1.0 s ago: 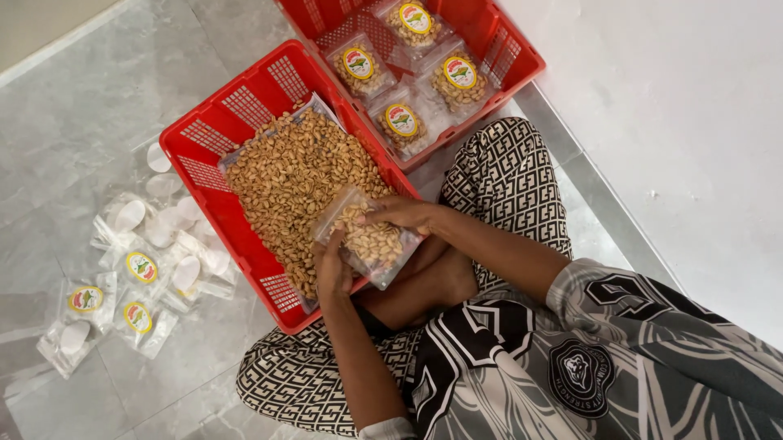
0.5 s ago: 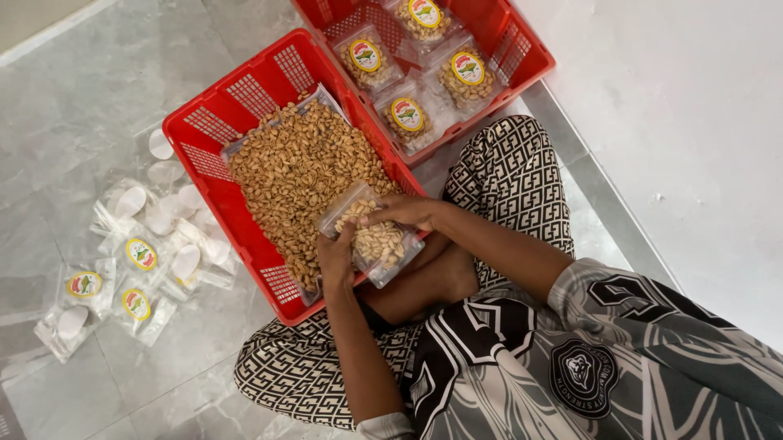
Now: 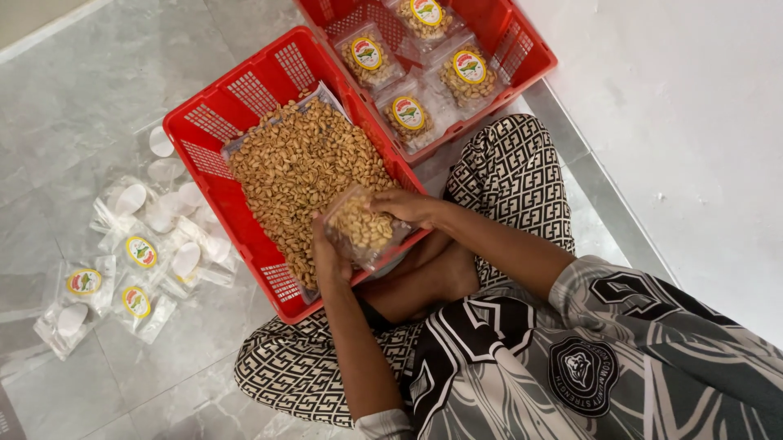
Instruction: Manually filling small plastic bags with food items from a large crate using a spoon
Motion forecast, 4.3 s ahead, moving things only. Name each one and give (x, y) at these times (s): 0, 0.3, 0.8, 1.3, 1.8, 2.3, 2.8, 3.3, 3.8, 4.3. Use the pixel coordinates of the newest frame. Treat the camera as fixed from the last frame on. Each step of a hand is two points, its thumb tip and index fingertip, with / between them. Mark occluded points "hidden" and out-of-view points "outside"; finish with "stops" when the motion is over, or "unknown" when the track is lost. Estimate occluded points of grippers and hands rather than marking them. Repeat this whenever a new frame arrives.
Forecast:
clear plastic bag of nuts with a yellow label: (362, 226) (370, 235) (372, 232) (361, 222) (359, 209) (350, 207) (338, 206) stops
left hand: (315, 202)/(339, 217) (356, 214)/(350, 220) (362, 210)/(351, 209) (363, 210)/(353, 212) (369, 212)/(363, 221) (351, 209)/(348, 214) (347, 206)/(338, 210) (335, 207)/(316, 214) (309, 218)/(331, 196) (324, 207)/(325, 212)
right hand: (364, 206)/(365, 215) (369, 210)/(372, 216) (365, 209)/(366, 205) (363, 208)/(372, 214) (372, 209)/(365, 194) (373, 220)/(367, 206) (362, 214)/(359, 215) (363, 214)/(348, 182) (364, 213)/(346, 190) (356, 195)/(355, 202)

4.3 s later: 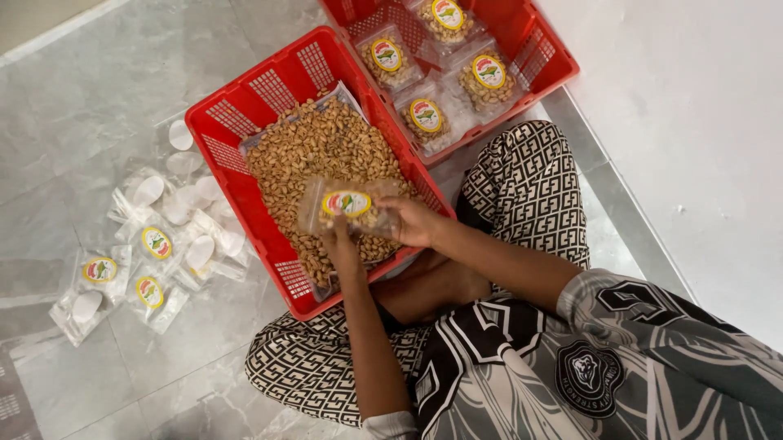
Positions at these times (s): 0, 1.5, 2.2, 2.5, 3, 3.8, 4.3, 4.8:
clear plastic bag of nuts with a yellow label: (349, 207) (366, 220) (398, 101) (453, 84) (451, 101) (444, 103) (451, 91) (451, 91)
left hand: (338, 206)/(338, 212) (362, 213)/(346, 219) (308, 228)/(318, 216) (304, 226)/(314, 215) stops
right hand: (370, 196)/(368, 202) (372, 203)/(371, 206) (418, 95)/(413, 82) (471, 76)/(467, 68) (461, 88)/(470, 74) (440, 108)/(428, 93) (405, 131)/(407, 119) (423, 118)/(423, 109)

